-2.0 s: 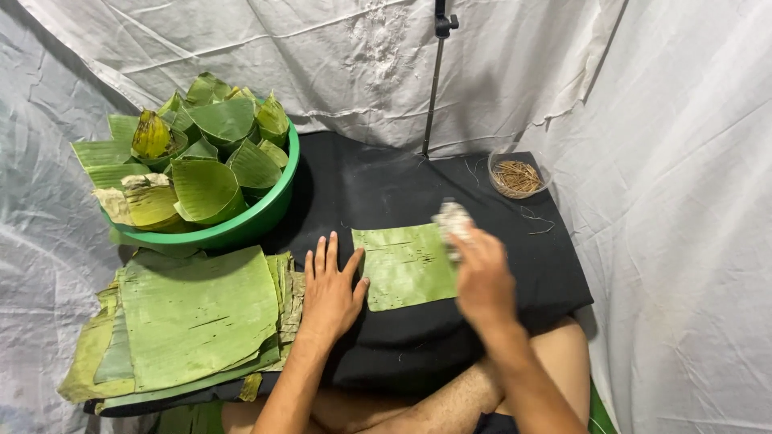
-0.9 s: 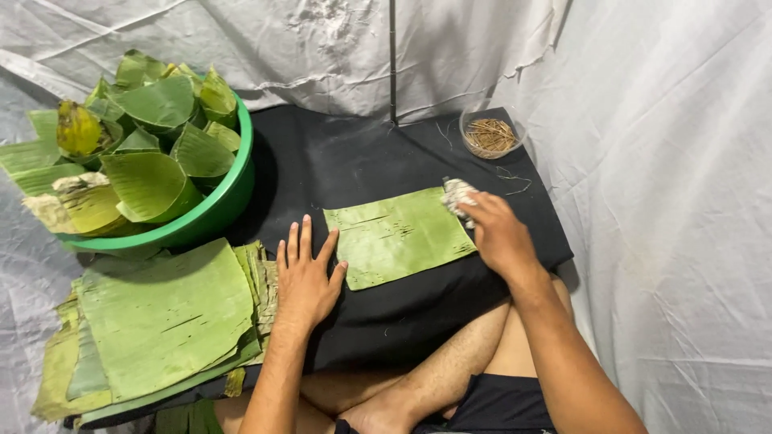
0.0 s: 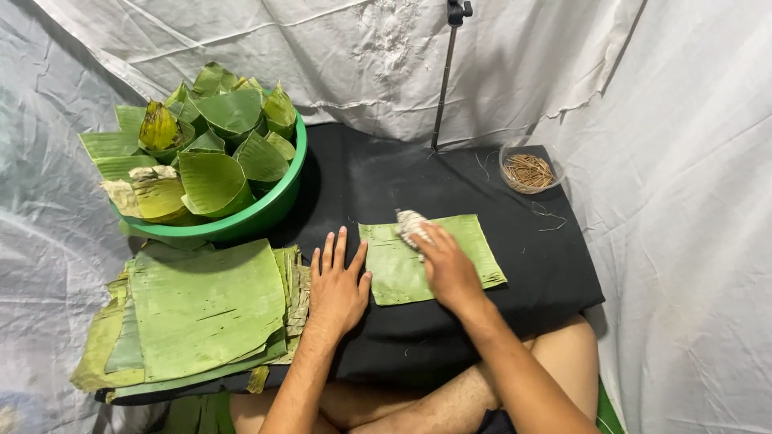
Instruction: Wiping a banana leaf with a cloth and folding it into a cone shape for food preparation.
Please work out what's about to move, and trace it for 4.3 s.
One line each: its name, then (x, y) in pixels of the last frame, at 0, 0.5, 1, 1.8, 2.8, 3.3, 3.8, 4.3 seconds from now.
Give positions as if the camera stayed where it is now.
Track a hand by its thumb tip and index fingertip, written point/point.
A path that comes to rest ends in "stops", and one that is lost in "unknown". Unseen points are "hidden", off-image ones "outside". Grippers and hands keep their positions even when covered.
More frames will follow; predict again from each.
white checkered cloth: (413, 227) (504, 208) (542, 238) (542, 238) (520, 216) (423, 204) (379, 223) (453, 211)
rectangular banana leaf piece: (429, 258) (429, 258) (436, 261) (425, 203) (429, 258) (422, 258) (436, 255) (426, 260)
left hand: (369, 274)/(365, 244) (369, 275)/(364, 244) (369, 254)/(374, 230) (355, 191)/(366, 184) (367, 273)/(370, 246) (371, 276)/(370, 252) stops
right hand: (431, 258)/(411, 237) (516, 239)/(503, 215) (490, 228)/(480, 217) (489, 176)/(480, 169) (520, 244)/(509, 226) (432, 237)/(416, 218) (396, 251)/(377, 235) (468, 240)/(449, 222)

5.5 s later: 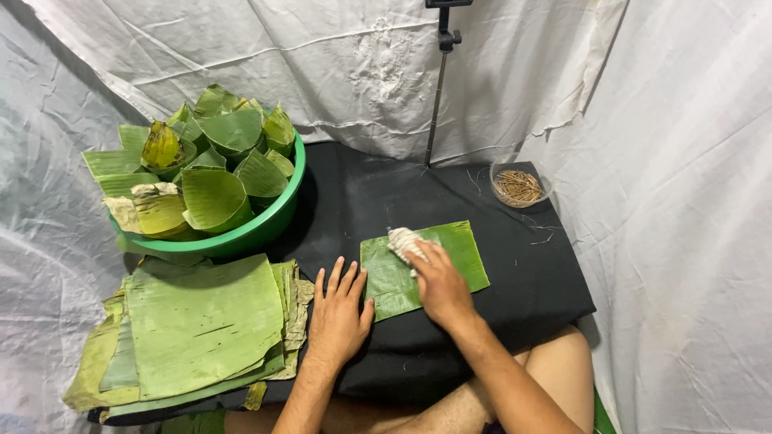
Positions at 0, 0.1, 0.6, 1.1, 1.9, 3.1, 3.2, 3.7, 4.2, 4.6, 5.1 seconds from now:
white checkered cloth: (404, 244) (421, 239) (455, 231) (412, 228) (449, 235) (397, 260) (417, 252) (482, 231) (383, 258) (389, 265) (469, 239)
rectangular banana leaf piece: (416, 271) (419, 270) (418, 271) (418, 269) (418, 268) (429, 258) (421, 274) (422, 269) (434, 264) (427, 262) (421, 269)
right hand: (420, 275)/(407, 253) (437, 272)/(422, 247) (469, 260)/(454, 241) (430, 256)/(411, 238) (468, 261)/(448, 246) (420, 287)/(398, 271) (438, 280)/(415, 264) (495, 258)/(478, 241) (405, 286)/(384, 269) (407, 292)/(391, 278) (480, 269)/(469, 252)

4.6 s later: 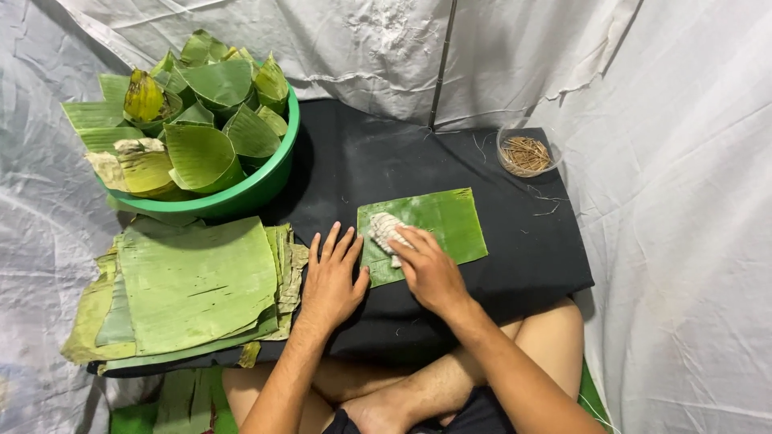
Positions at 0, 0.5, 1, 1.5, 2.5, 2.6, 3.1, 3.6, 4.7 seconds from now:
white checkered cloth: (386, 231) (470, 208) (460, 200) (371, 244) (435, 216) (400, 239) (404, 248) (475, 226) (414, 246)
right hand: (403, 259)/(387, 244) (481, 238)/(470, 220) (472, 228)/(461, 211) (392, 269)/(376, 249) (450, 247)/(435, 227) (419, 266)/(401, 247) (424, 276)/(404, 259) (489, 259)/(474, 236) (433, 281)/(412, 262)

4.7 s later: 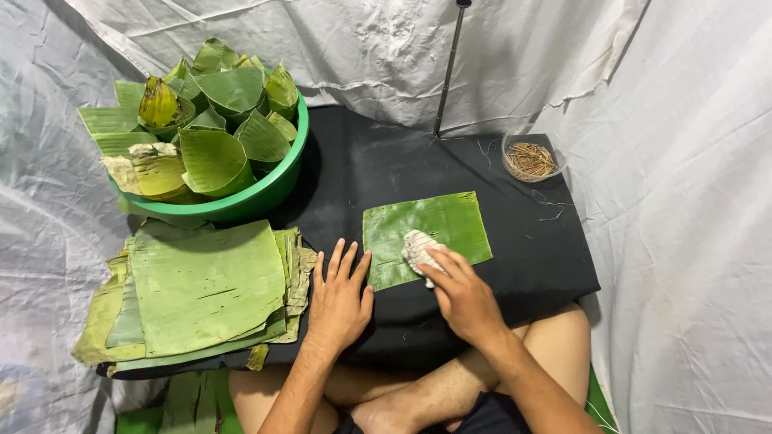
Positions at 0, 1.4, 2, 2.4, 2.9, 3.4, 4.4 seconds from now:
white checkered cloth: (421, 250) (569, 241) stops
rectangular banana leaf piece: (428, 234) (426, 241) (423, 236) (436, 165) (422, 226) (421, 237) (423, 269)
left hand: (368, 286)/(368, 254) (363, 229)/(368, 215) (374, 212)/(372, 207) (373, 188)/(381, 177) (392, 267)/(385, 266) (424, 213)/(420, 189) (396, 248)/(410, 226)
right hand: (439, 285)/(417, 267) (500, 206)/(492, 201) (473, 200)/(469, 195) (502, 159)/(496, 152) (495, 251)/(481, 246) (490, 250)/(487, 234) (471, 210)/(462, 201)

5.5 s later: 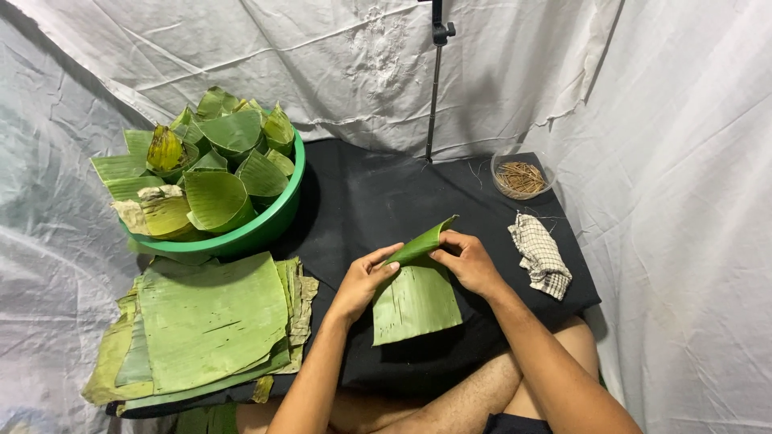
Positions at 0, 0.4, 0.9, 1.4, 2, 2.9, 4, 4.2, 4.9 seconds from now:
rectangular banana leaf piece: (416, 287) (416, 277) (425, 276) (422, 262) (418, 238) (407, 245) (405, 274) (405, 274) (449, 233)
left hand: (397, 269)/(399, 247) (396, 265)/(395, 245) (401, 269)/(400, 244) (394, 261)/(393, 241) (385, 258)/(382, 240) (390, 252)/(378, 232) (409, 279)/(405, 264) (410, 281)/(408, 268) (460, 243)/(459, 227)
right hand: (432, 256)/(428, 252) (443, 253)/(436, 246) (439, 260)/(434, 239) (440, 258)/(430, 232) (456, 239)/(447, 225) (435, 259)/(426, 249) (412, 288)/(412, 264) (421, 284)/(420, 266) (478, 246)/(481, 230)

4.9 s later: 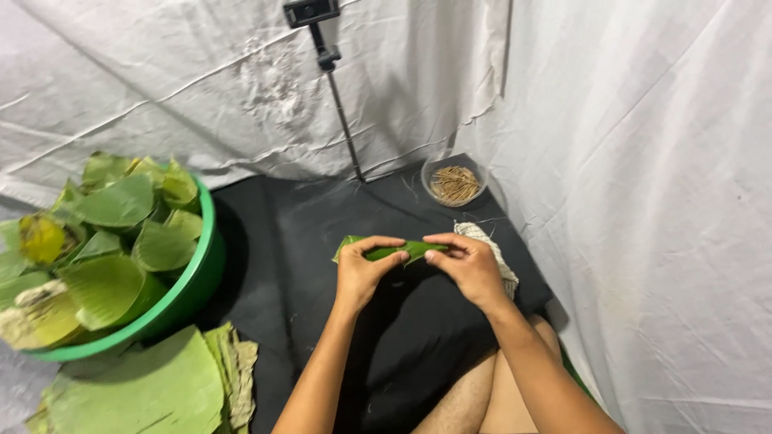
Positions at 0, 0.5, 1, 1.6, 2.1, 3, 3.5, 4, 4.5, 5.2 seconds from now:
rectangular banana leaf piece: (396, 251) (406, 221) (404, 216) (407, 219) (373, 249) (349, 277) stops
wooden toothpick: hidden hidden hidden (440, 181) (408, 239) (383, 272) (382, 272) (381, 270) hidden hidden
left hand: (408, 259)/(405, 242) (426, 230)/(423, 217) (432, 227)/(430, 214) (434, 229)/(430, 217) (397, 257)/(392, 242) (374, 283)/(372, 271) (375, 283)/(374, 271) (377, 283)/(375, 272) (373, 283)/(373, 272) (371, 282)/(369, 270)
right hand: (427, 259)/(428, 241) (457, 189)/(453, 180) (434, 191)/(436, 194) (443, 184)/(439, 177) (413, 243)/(414, 235) (389, 277)/(390, 274) (389, 275)/(391, 274) (384, 270)/(392, 278) (383, 273)/(386, 275) (389, 273)/(384, 269)

